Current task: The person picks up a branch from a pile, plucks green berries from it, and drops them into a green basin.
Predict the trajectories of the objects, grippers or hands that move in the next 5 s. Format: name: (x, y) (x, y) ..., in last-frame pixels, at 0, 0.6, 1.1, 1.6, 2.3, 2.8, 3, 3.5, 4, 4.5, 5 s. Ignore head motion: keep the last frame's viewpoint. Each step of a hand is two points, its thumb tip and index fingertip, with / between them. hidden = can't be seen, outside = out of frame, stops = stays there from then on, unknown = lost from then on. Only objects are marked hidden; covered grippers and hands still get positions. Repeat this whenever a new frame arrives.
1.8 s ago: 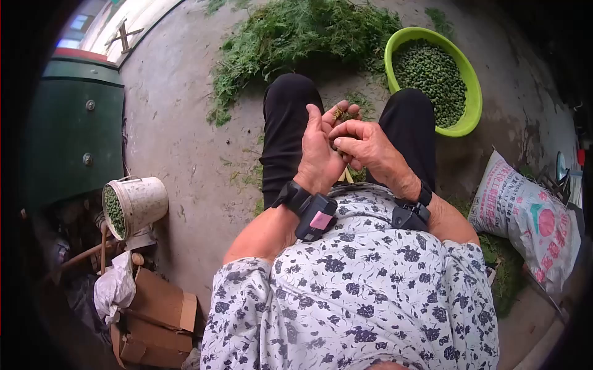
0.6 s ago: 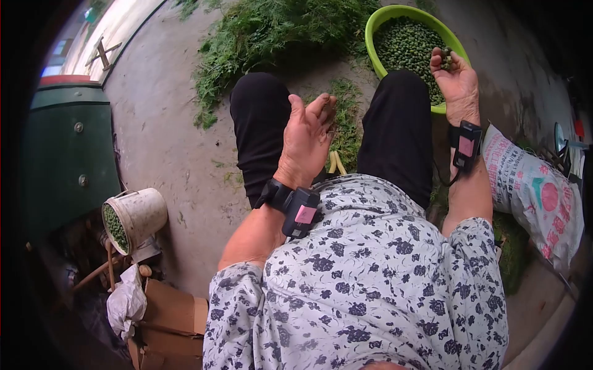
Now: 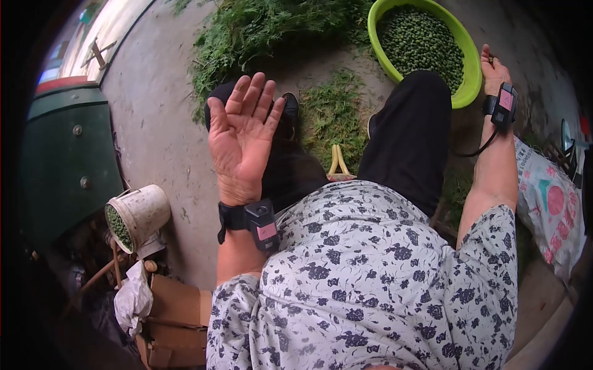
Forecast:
left hand: (212, 100)/(247, 77) (171, 128)/(187, 104) (170, 125)/(186, 101) (171, 126)/(185, 102) (173, 125)/(188, 100) (173, 123)/(187, 100) (176, 118)/(192, 93) (178, 118)/(193, 92) (177, 119)/(193, 93) (186, 118)/(204, 93) (167, 124)/(185, 103)
right hand: (498, 55)/(489, 50) (469, 46)/(465, 44) (470, 55)/(463, 55) (469, 63)/(459, 62) (447, 88)/(444, 86) (483, 84)/(477, 82) (487, 79)/(481, 77) (500, 95)/(497, 91) (492, 84)/(492, 79) (464, 74)/(462, 68) (422, 142)/(421, 140)

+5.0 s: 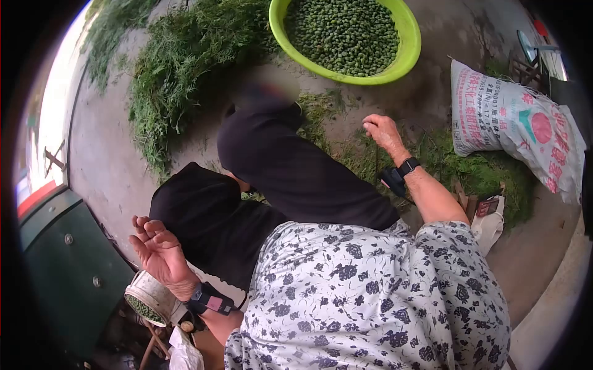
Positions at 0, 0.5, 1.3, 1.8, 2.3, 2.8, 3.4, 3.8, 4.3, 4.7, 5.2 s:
left hand: (131, 239)/(133, 217) (118, 251)/(118, 235) (240, 237)/(242, 236) (243, 226)/(244, 229) (196, 188)/(195, 187) (182, 177)/(182, 174) (172, 162)/(170, 163) (167, 158)/(165, 157) (168, 149)/(167, 145) (182, 152)/(184, 150) (171, 143)/(169, 142)
right hand: (365, 126)/(364, 123) (346, 124)/(343, 119) (238, 86)/(255, 62) (312, 46)/(325, 29) (321, 36)/(337, 20) (318, 43)/(333, 31) (199, 48)/(221, 28) (164, 69)/(175, 47) (130, 111)/(128, 91) (128, 105)/(128, 81) outside

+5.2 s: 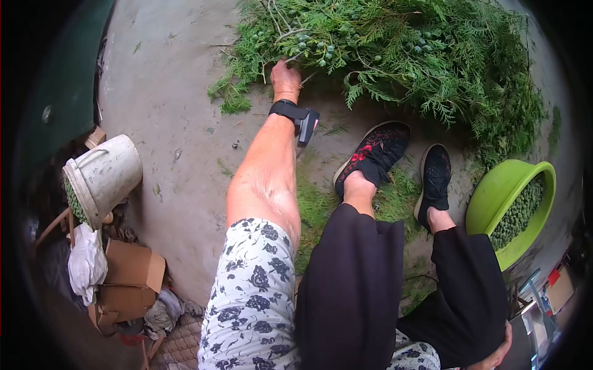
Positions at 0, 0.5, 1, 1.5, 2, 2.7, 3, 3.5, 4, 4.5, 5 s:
handful of green berries with twigs: hidden hidden hidden hidden (341, 106) outside hidden hidden (541, 327) (535, 345) (550, 299)
left hand: (292, 65)/(289, 58) (347, 103)/(339, 97) (360, 70)/(368, 67) (359, 65)/(370, 64) (338, 88)/(343, 95) unknown
right hand: (537, 303)/(546, 296) (501, 349)/(507, 326) unknown

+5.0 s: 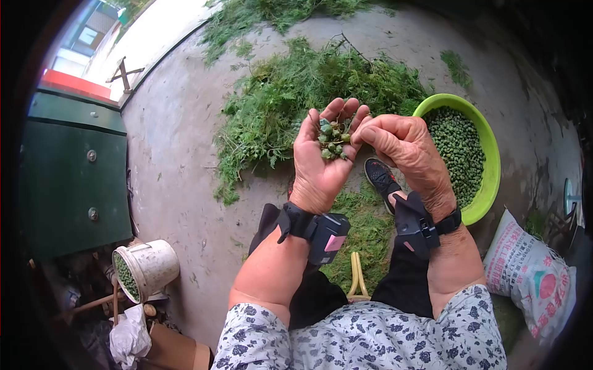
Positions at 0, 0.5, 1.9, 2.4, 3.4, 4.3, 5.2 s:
left hand: (313, 111)/(339, 100) (318, 111)/(344, 101) (304, 109)/(330, 90) (301, 110)/(327, 92) (316, 112)/(345, 101) (301, 107)/(327, 89) (301, 107)/(326, 87)
right hand: (366, 133)/(359, 140) (364, 115)/(353, 113) (347, 135)/(344, 121) (371, 105)/(361, 103) (357, 126)/(351, 115) (345, 137)/(346, 124) (341, 137)/(340, 130)

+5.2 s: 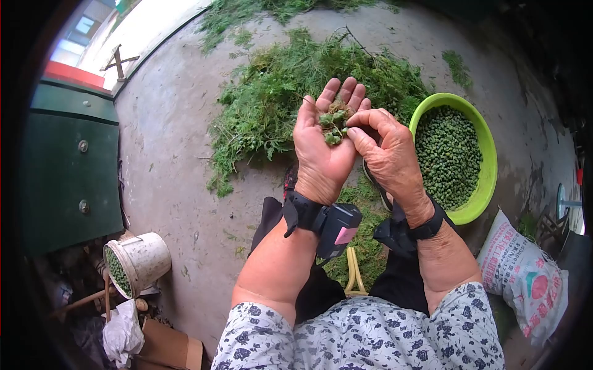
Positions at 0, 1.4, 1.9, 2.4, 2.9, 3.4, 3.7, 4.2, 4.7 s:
handful of green berries with twigs: (334, 125) (345, 125) (345, 126) (350, 132) (354, 129) (355, 137) (353, 133) (352, 133) (348, 132)
left hand: (310, 97)/(338, 79) (322, 101)/(349, 85) (322, 101)/(351, 85) (331, 103)/(359, 93) (330, 96)/(359, 89) (329, 99)/(365, 92) (320, 98)/(358, 88) (319, 99)/(356, 88) (315, 96)/(353, 81)
right hand: (352, 132)/(351, 124) (378, 109)/(372, 104) (375, 112)/(370, 105) (368, 110)/(368, 104) (445, 98)/(445, 89) (365, 119)/(363, 107) (370, 119)/(364, 110) (381, 108)/(375, 107) (390, 103)/(382, 96)

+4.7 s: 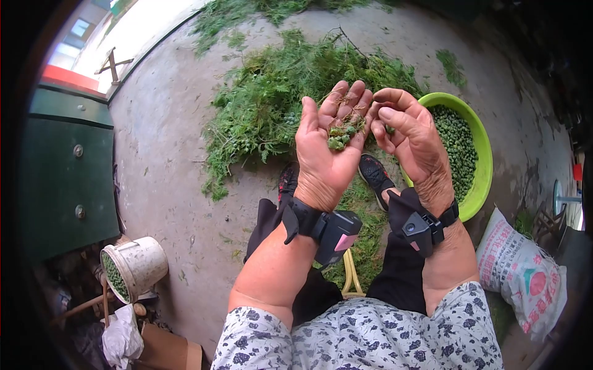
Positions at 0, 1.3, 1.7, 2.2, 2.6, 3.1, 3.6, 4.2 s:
handful of green berries with twigs: (342, 134) (343, 141) (342, 135) (341, 137) (343, 138) (345, 138) (362, 145) (366, 136)
right hand: (384, 105)/(377, 97) (341, 148)/(338, 139) (364, 124)/(357, 117) (354, 128)/(354, 118) (348, 132)/(345, 126) (375, 109)/(365, 107) (341, 146)/(338, 135) (344, 136)/(344, 127)

